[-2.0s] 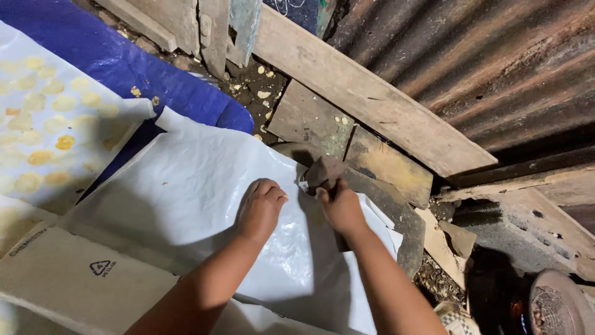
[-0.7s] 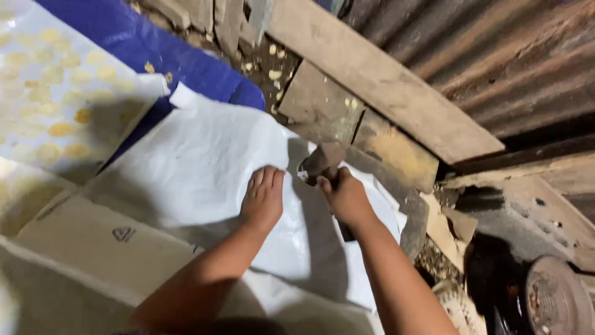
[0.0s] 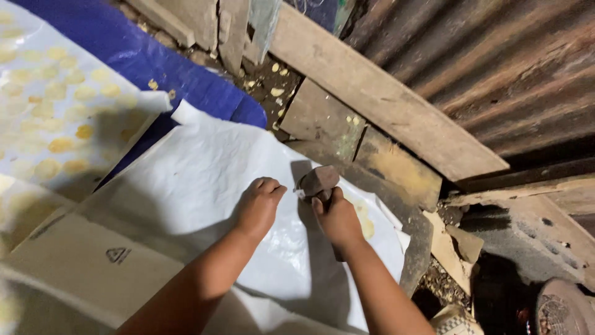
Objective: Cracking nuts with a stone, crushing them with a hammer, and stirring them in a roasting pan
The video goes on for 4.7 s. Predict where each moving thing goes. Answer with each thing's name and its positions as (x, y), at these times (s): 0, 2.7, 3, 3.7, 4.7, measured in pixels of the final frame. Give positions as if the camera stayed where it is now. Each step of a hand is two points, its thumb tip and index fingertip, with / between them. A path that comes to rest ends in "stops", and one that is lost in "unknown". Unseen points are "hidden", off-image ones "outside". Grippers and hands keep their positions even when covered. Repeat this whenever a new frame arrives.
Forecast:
hammer with brown handle: (323, 189) (335, 280) (335, 280) hidden hidden
right hand: (318, 198)/(331, 198) outside outside outside outside

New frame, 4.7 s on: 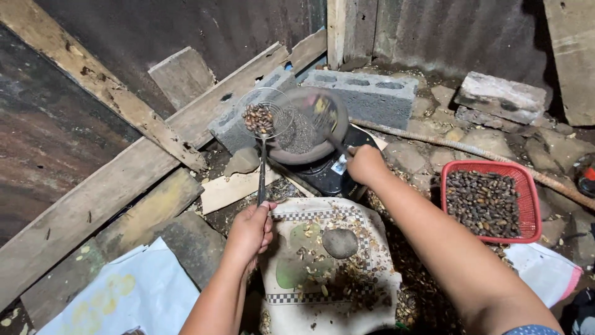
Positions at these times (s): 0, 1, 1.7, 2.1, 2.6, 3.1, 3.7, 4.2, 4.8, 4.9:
perforated metal skimmer: (325, 121) (314, 122) (483, 166) (524, 212) (511, 225) (515, 230) (512, 224) (524, 223) (490, 209) (476, 198)
wire strainer with long handle: (264, 128) (292, 148) (299, 150) (299, 150) (299, 150) (299, 150) (299, 150) (299, 150) (289, 149) (286, 148)
scoop of dark nuts: hidden hidden hidden hidden hidden hidden hidden (539, 238) (483, 214) (461, 202)
left hand: (264, 202)/(276, 208) (284, 199)/(294, 208) (305, 300)/(293, 286) (309, 315)/(294, 285) (307, 315)/(294, 283) (303, 314)/(293, 284) (306, 311)/(300, 304) (312, 308)/(312, 305) (256, 201)/(270, 205) (263, 196)/(272, 199)
right hand: (349, 161)/(347, 154) (349, 169)/(346, 158) (494, 280)/(507, 251) (525, 309)/(535, 280) (500, 288)/(500, 272) (517, 293)/(512, 273) (521, 299)/(514, 279) (537, 305)/(531, 285) (540, 297)/(528, 279) (535, 286)/(522, 268)

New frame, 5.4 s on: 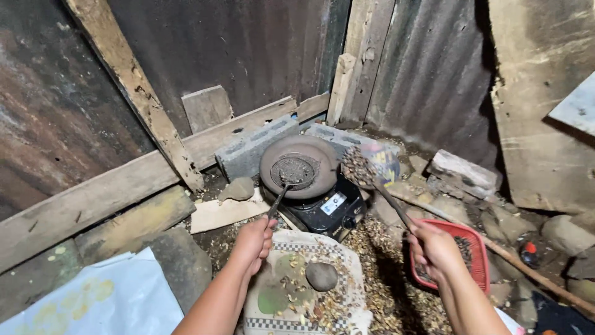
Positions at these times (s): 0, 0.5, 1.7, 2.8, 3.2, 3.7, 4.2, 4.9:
perforated metal skimmer: (374, 173) (325, 160) (321, 166) (466, 242) stops
wire strainer with long handle: (289, 180) (286, 159) (285, 156) (301, 178) stops
round grey stone: (321, 275) (321, 275) (321, 275) (317, 271) (319, 272) (294, 313) (306, 317) (306, 317)
scoop of dark nuts: (358, 167) (304, 165) hidden hidden hidden hidden hidden hidden
left hand: (263, 217)/(275, 223) (248, 200)/(261, 208) (238, 194)/(254, 202) (251, 256)/(263, 259) (305, 321)/(304, 315) (276, 298)/(280, 293) (283, 300)/(285, 293) (289, 305)/(289, 285)
right hand: (416, 228)/(408, 218) (349, 198)/(348, 187) (336, 204)/(334, 189) (315, 278)/(308, 264) (314, 285)/(310, 265) (291, 301)/(295, 301) (303, 283)/(294, 268) (276, 225)/(281, 234)

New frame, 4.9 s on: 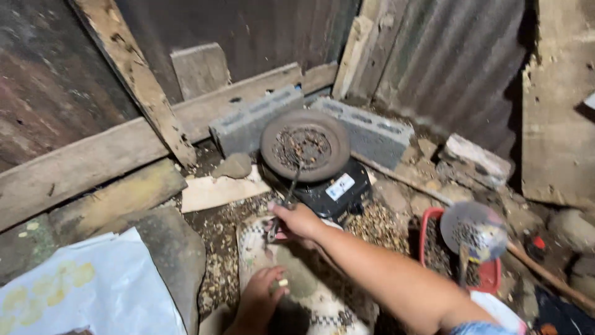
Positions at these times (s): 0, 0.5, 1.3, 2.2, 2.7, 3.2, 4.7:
wire strainer with long handle: (302, 157) (317, 149) (316, 151) (302, 145) stops
round grey stone: (303, 306) (303, 306) (303, 306) (303, 306) (303, 306) (303, 306) (316, 235)
left hand: (285, 292)/(285, 271) (301, 333)/(303, 297) (322, 330)/(315, 288) unknown
right hand: (277, 206)/(280, 216) (361, 199)/(359, 195) (362, 198)/(358, 195) (333, 157)/(335, 155) (290, 144)/(295, 134) (282, 167)/(278, 179) (309, 239)/(316, 227)

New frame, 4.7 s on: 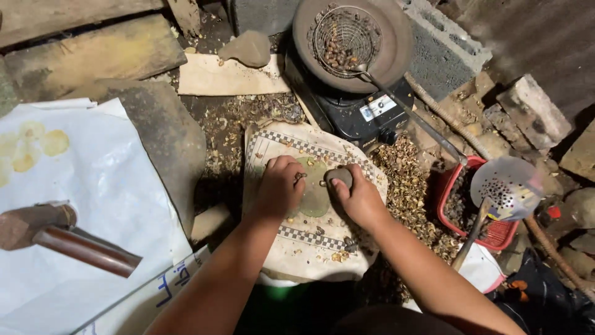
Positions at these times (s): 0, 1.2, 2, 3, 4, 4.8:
round grey stone: (339, 179) (323, 167) (317, 168) (310, 159) (303, 162) (299, 165)
left hand: (303, 180)/(304, 173) (291, 181)/(290, 174) (285, 179)/(294, 171) (283, 179)/(285, 164) (279, 176)/(277, 171) (278, 181)/(278, 162)
right hand: (335, 183)/(344, 170) (321, 169)/(322, 155) (316, 177)/(317, 157) (307, 170)/(310, 150) (300, 178)/(302, 158) (298, 173)/(301, 155)

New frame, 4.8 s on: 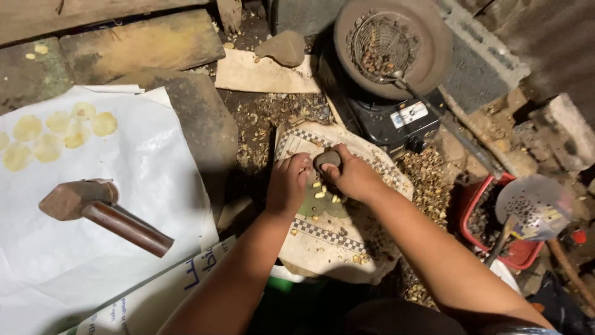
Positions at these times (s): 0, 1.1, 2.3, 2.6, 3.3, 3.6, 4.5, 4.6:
round grey stone: (327, 163) (317, 153) (358, 163) stops
left hand: (307, 176)/(310, 157) (300, 184)/(297, 156) (321, 185)/(323, 173) (350, 215)/(352, 190) (336, 204)/(340, 192) (345, 197)/(352, 197) (308, 177)/(316, 177) (313, 181)/(313, 183)
right hand: (329, 170)/(333, 153) (318, 161)/(322, 144) (357, 201)/(359, 195) (368, 219)/(371, 213) (377, 202)/(383, 213) (344, 199)/(352, 199) (354, 209)/(358, 195) (354, 204)/(352, 200)

